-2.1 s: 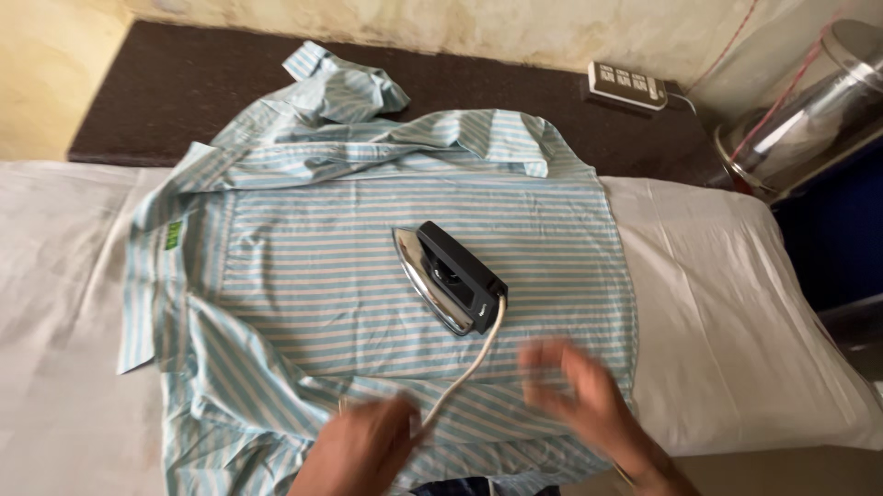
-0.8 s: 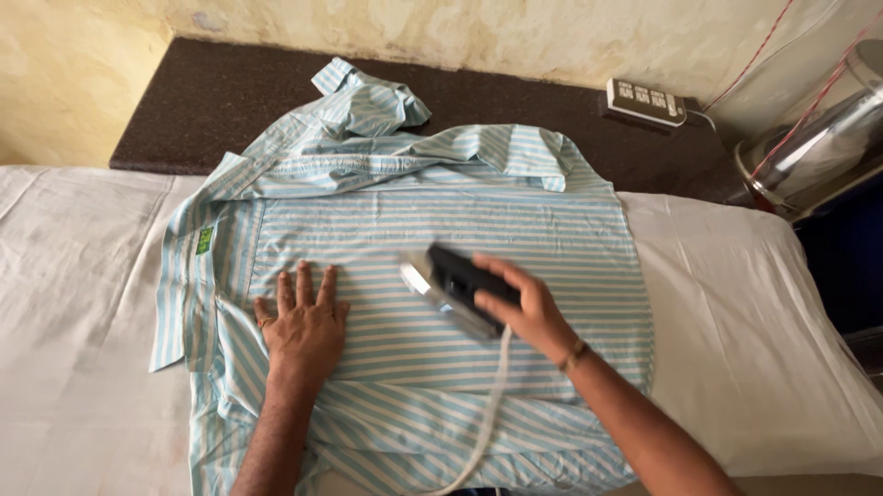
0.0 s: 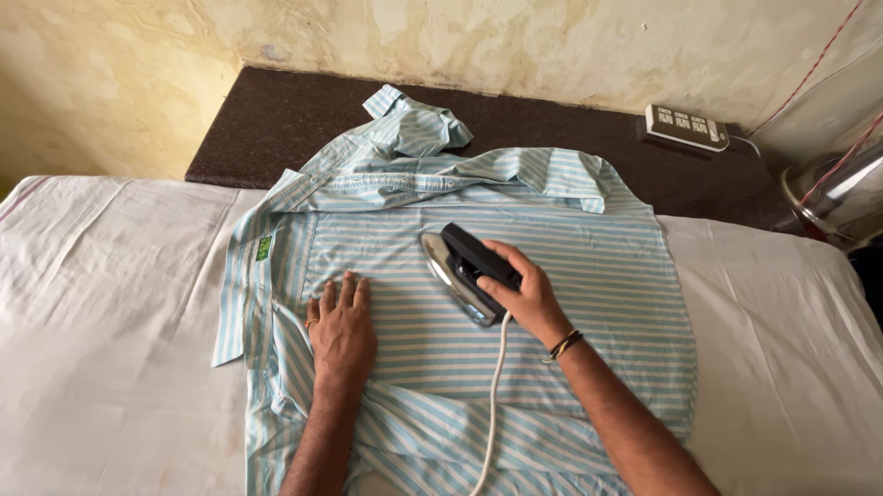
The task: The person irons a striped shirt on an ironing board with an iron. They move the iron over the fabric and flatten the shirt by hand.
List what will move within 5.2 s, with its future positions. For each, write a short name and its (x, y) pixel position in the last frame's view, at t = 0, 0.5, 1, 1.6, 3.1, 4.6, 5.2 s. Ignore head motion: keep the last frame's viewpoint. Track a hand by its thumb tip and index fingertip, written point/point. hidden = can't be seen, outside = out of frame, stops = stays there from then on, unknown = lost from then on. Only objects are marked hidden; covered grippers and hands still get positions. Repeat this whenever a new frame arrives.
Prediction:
black and chrome iron: (469, 273) (462, 299) (438, 352) (383, 290) (374, 294) (406, 366) (452, 372)
left hand: (354, 313)/(360, 276) (350, 309)/(356, 279) (341, 297)/(327, 262) (336, 294)/(326, 281) (282, 276)/(271, 257) (366, 268)/(317, 240) (359, 259)/(319, 236)
right hand: (482, 281)/(489, 244) (482, 312)/(479, 275) (462, 365)/(445, 325) (400, 295)/(398, 254) (385, 306)/(378, 265) (426, 380)/(401, 341) (485, 387)/(464, 346)

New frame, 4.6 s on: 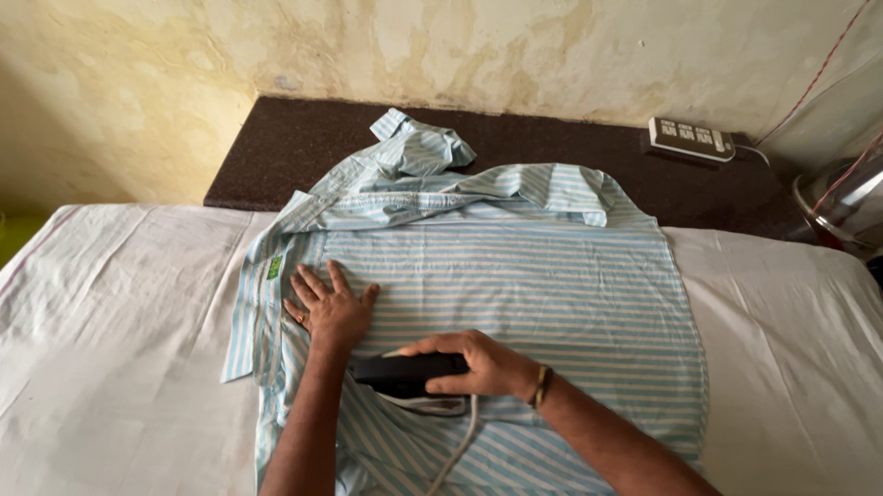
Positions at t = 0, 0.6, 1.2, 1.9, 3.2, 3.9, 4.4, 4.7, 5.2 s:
black and chrome iron: (408, 379) (455, 384) (469, 381) (463, 356) (536, 351) (482, 364) (429, 363) (395, 353) (354, 360)
blue and white striped shirt: (462, 314) (462, 314) (462, 314) (462, 314) (462, 314) (456, 310) (481, 305) (478, 301) (490, 302)
left hand: (373, 284)/(326, 259) (366, 276)/(328, 255) (363, 278)/(329, 256) (401, 300)/(381, 265) (489, 428)/(470, 324) outside/(405, 442) (384, 473)/(346, 417) (362, 437)/(309, 391) (350, 408)/(300, 374)
right hand: (428, 393)/(404, 355) (487, 398)/(465, 358) (489, 393)/(477, 349) (481, 367)/(481, 322) (545, 367)/(549, 317) (500, 388)/(485, 335) (454, 378)/(426, 332) (421, 354)/(396, 308) (374, 371)/(342, 335)

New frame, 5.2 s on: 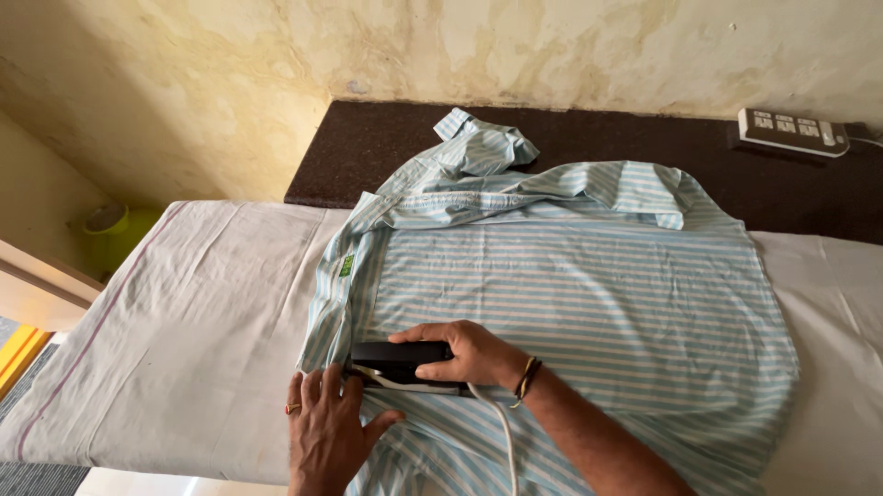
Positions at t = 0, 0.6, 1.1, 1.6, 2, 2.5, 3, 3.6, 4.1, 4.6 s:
black and chrome iron: (406, 366) (391, 363) (400, 334) (374, 300) (364, 309) (379, 266) (374, 287) (378, 285) (379, 273) (386, 283)
left hand: (402, 411)/(357, 375) (394, 397)/(350, 377) (387, 394)/(350, 393) (359, 363)/(355, 352) (374, 296)/(329, 270) (378, 231)/(357, 211) (373, 251)/(355, 262) (380, 246)/(359, 253) (379, 232)/(359, 242) (381, 237)/(357, 244)
right hand: (424, 378)/(395, 342) (410, 380)/(385, 342) (404, 342)/(407, 299) (372, 319)/(395, 273) (409, 320)/(407, 300) (416, 336)/(412, 313) (411, 338)/(407, 307) (413, 337)/(408, 308) (416, 336)/(410, 304) (421, 329)/(416, 302)

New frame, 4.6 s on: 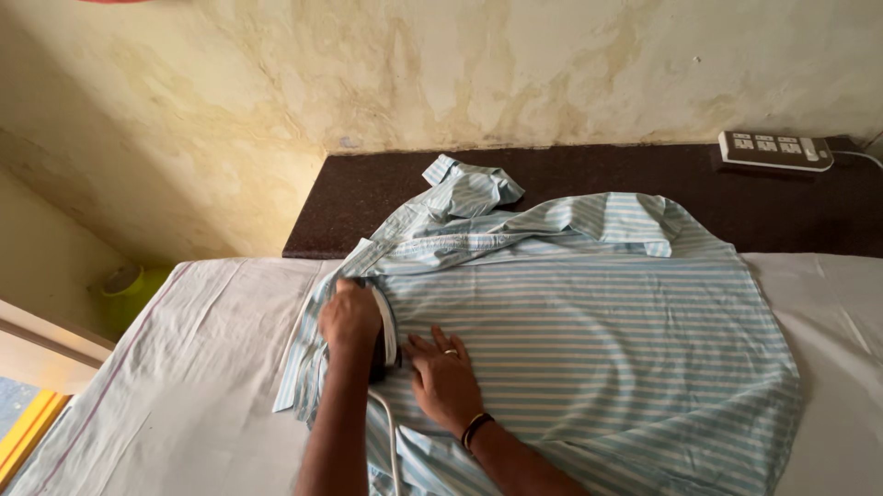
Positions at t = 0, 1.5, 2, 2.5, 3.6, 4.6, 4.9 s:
black and chrome iron: (377, 331) (365, 324) (368, 353) (386, 310) (408, 329) (419, 435) (400, 342)
left hand: (369, 286)/(347, 294) (365, 282)/(341, 288) (380, 319)/(362, 314) (400, 276)/(379, 273) (436, 304)/(417, 299) (434, 453)/(408, 422) (425, 324)/(403, 322)
right hand: (411, 377)/(405, 349) (424, 368)/(412, 344) (431, 357)/(434, 328) (430, 357)/(440, 320) (517, 323)/(527, 291) stops

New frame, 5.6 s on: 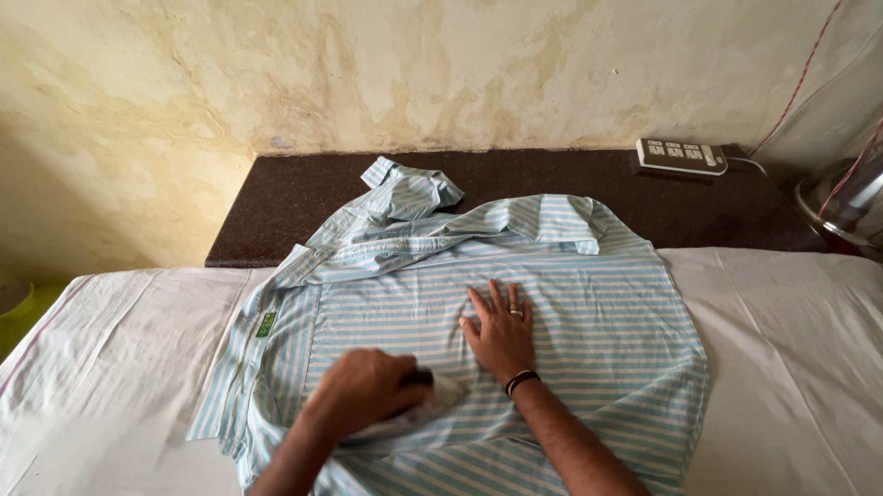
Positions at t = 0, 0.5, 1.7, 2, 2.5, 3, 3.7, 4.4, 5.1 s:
black and chrome iron: (403, 402) (338, 343) (434, 441) (442, 448) (449, 446) (443, 451) (455, 442) (461, 443) (479, 417)
blue and white striped shirt: (450, 336) (450, 336) (450, 336) (449, 371) (451, 368) (451, 368) (452, 359) (452, 359) (443, 347)
left hand: (427, 388)/(404, 381) (355, 306)/(328, 318) (448, 466)/(423, 443) (460, 478)/(434, 449) (468, 476)/(437, 443) (460, 479)/(430, 444) (477, 471)/(449, 438) (483, 461)/(454, 429) (511, 420)/(469, 398)
right hand: (463, 321)/(473, 289) (465, 321)/(474, 290) (708, 439)/(736, 399) outside/(696, 456) (679, 484)/(684, 439) outside/(756, 454) (618, 430)/(617, 409) (590, 416)/(577, 385) (667, 275)/(676, 272)

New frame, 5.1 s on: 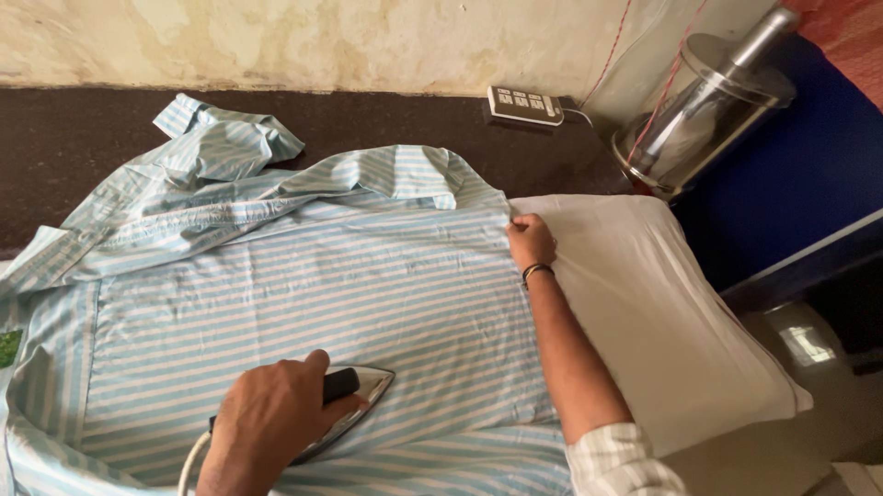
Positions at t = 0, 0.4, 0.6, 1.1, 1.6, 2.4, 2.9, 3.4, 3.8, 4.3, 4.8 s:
black and chrome iron: (326, 402) (342, 380) (343, 377) (362, 368) (373, 336) (439, 301) (460, 286) (482, 290) (467, 292) (476, 288) (489, 274)
blue and white striped shirt: (284, 322) (287, 314) (284, 318) (287, 314) (473, 331) stops
left hand: (363, 399)/(312, 383) (381, 377)/(334, 362) (384, 374)/(336, 360) (402, 360)/(356, 350) (396, 297)/(360, 286) (458, 282)/(431, 278) (476, 265)/(457, 258) (496, 275)/(473, 259) (481, 278)/(459, 264) (490, 275)/(464, 261) (509, 264)/(486, 255)
right hand: (511, 224)/(518, 221) (517, 218)/(525, 217) (498, 227)/(515, 214) (507, 224)/(516, 213) (437, 322)/(439, 286) (499, 292)/(505, 263) (501, 293)/(504, 269) (513, 295)/(519, 268) (494, 300)/(502, 271) (496, 305)/(510, 278) (496, 306)/(512, 281)

